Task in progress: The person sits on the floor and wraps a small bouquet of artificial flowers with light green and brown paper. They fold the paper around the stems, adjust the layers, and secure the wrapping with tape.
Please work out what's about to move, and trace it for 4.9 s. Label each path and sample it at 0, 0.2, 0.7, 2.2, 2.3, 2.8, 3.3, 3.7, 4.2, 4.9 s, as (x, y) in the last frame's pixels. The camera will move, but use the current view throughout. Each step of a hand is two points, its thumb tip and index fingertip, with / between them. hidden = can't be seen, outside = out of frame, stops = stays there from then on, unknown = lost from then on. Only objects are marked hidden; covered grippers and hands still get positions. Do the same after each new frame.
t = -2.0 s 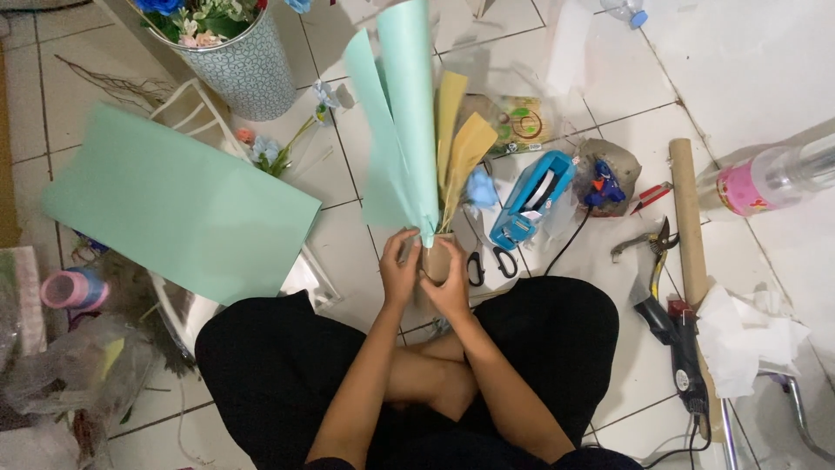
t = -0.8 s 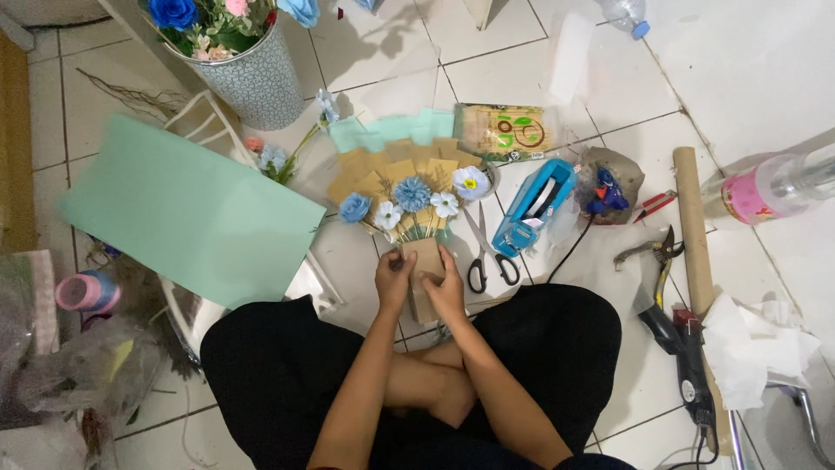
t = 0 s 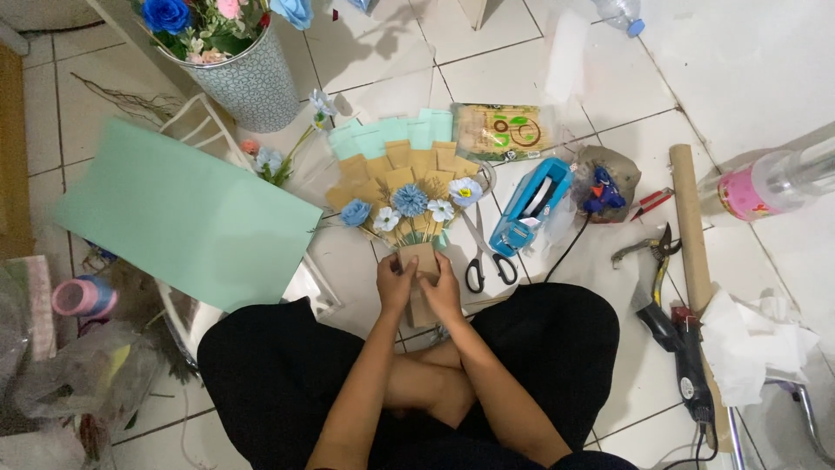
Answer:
right hand: (416, 273)/(434, 250) (426, 266)/(438, 249) (437, 263)/(441, 251) (431, 254)/(435, 253) (432, 254)/(434, 253) (429, 257)/(432, 254) (429, 260)/(431, 256) (429, 257)/(432, 255) (431, 256)/(433, 253) (438, 253)/(444, 245)

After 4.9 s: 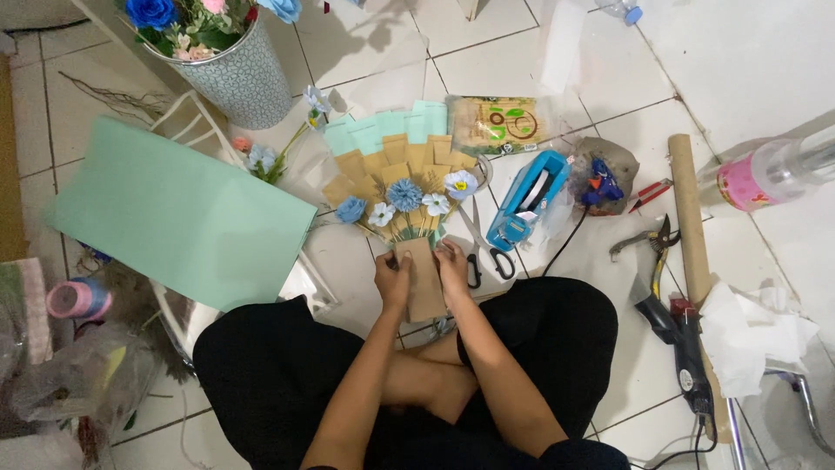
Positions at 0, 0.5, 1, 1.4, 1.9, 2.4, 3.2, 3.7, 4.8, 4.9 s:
right hand: (436, 248)/(443, 239) (430, 247)/(438, 242) (431, 244)/(435, 245) (430, 249)/(431, 245) (432, 248)/(430, 245) (433, 248)/(432, 243) (429, 251)/(428, 245) (418, 252)/(426, 249) stops

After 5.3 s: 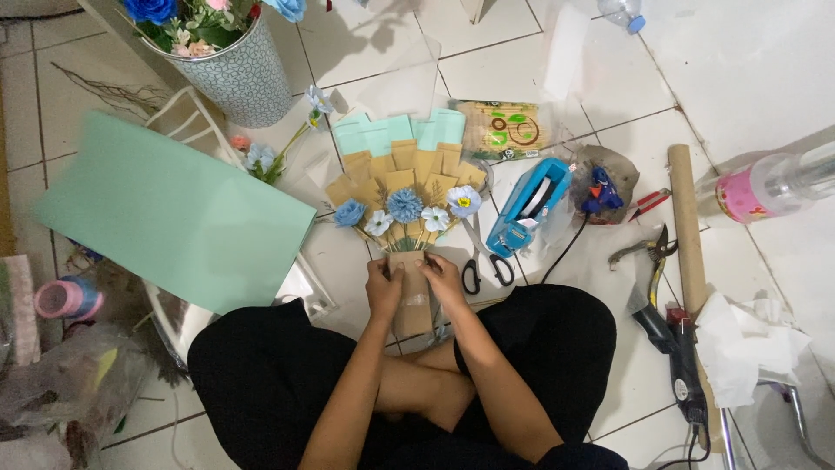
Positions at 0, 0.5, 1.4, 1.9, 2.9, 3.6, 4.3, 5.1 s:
left hand: (400, 265)/(387, 261) (394, 262)/(380, 252) (408, 250)/(371, 249) (409, 252)/(365, 246) (405, 256)/(363, 244) (408, 257)/(365, 244) (407, 260)/(365, 246) (405, 253)/(366, 245)
right hand: (412, 258)/(422, 252) (410, 257)/(421, 251) (413, 262)/(410, 250) (417, 259)/(407, 251) (525, 211)/(552, 207) (505, 252)/(521, 243) (519, 243)/(523, 248) (396, 261)/(401, 259)

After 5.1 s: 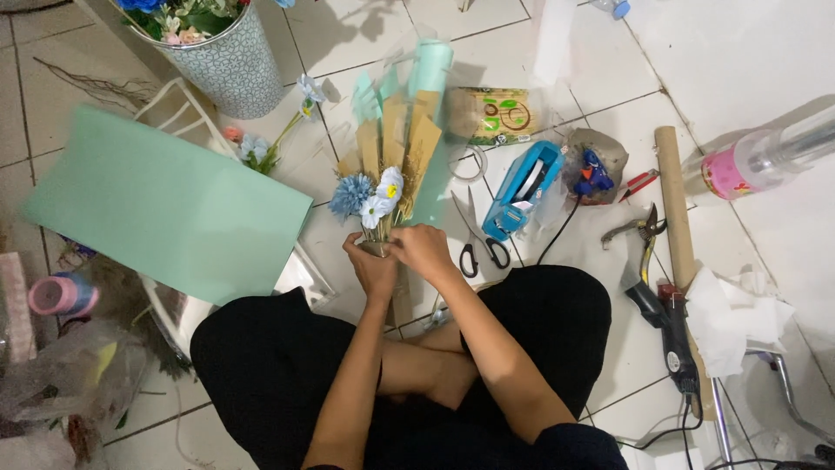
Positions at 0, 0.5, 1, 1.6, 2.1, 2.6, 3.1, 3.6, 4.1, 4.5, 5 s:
paper-wrapped flower bouquet: (389, 185) (389, 186) (390, 184) (391, 183) (392, 180) (391, 178) (388, 178) (378, 176) (371, 176) (365, 178) (363, 175)
left hand: (398, 242)/(359, 236) (395, 245)/(359, 238) (402, 248)/(360, 233) (401, 249)/(358, 232) (403, 236)/(355, 233) (396, 236)/(365, 240) (391, 238)/(367, 249) (390, 238)/(372, 248) (389, 238)/(373, 245) (390, 233)/(373, 231) (390, 232)/(372, 229)
right hand: (390, 251)/(394, 249) (381, 250)/(399, 250) (412, 245)/(412, 242) (406, 238)/(407, 236) (397, 235)/(403, 238) (400, 235)/(399, 233) (397, 236)/(400, 233) (404, 235)/(404, 232) (402, 232)/(401, 229) (400, 231)/(402, 228) (398, 231)/(406, 218)

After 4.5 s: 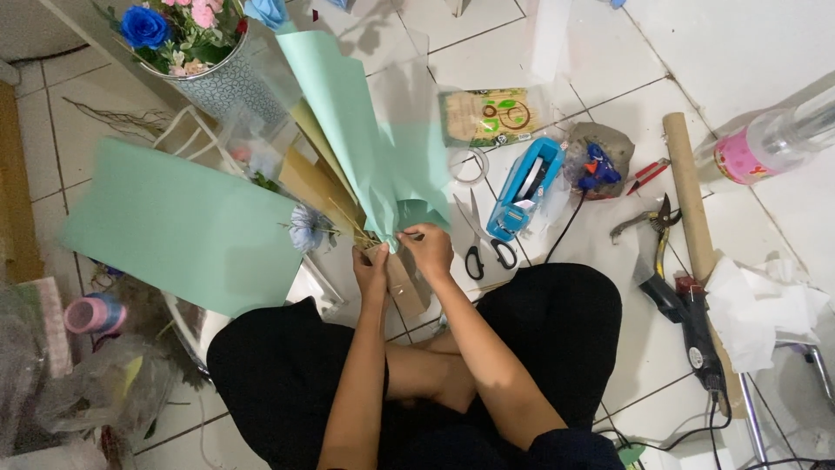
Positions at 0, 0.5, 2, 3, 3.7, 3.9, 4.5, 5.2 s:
paper-wrapped flower bouquet: (364, 185) (362, 183) (366, 184) (394, 190) (387, 206) stops
left hand: (390, 237)/(375, 236) (390, 237)/(374, 235) (393, 239)/(366, 228) (393, 249)/(391, 248) (383, 254)/(379, 251) (385, 258)/(373, 258) (388, 252)/(373, 253) (377, 261)/(346, 246)
right hand: (401, 235)/(403, 233) (400, 235)/(407, 223) (405, 250)/(404, 236) (402, 247)/(417, 236) (404, 258)/(417, 247) (407, 257)/(419, 247) (402, 261)/(409, 246) (370, 293)/(386, 265)

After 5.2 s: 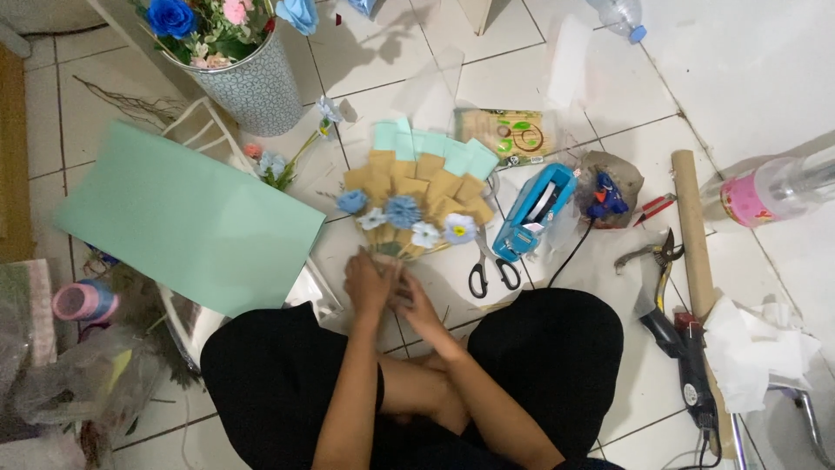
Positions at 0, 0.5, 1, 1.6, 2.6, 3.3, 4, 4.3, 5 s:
left hand: (391, 267)/(360, 248) (379, 282)/(348, 247) (412, 263)/(375, 256) (414, 256)/(391, 249) (414, 255)/(396, 252) (421, 255)/(397, 255) (416, 258)/(397, 259) (414, 258)/(404, 257) (414, 263)/(380, 259)
right hand: (383, 298)/(399, 271) (477, 262)/(471, 252) (414, 274)/(420, 265) (412, 271)/(425, 249) (411, 270)/(426, 253) (416, 271)/(426, 252) (414, 265)/(426, 251) (439, 268)/(442, 254) (494, 294)/(493, 286)

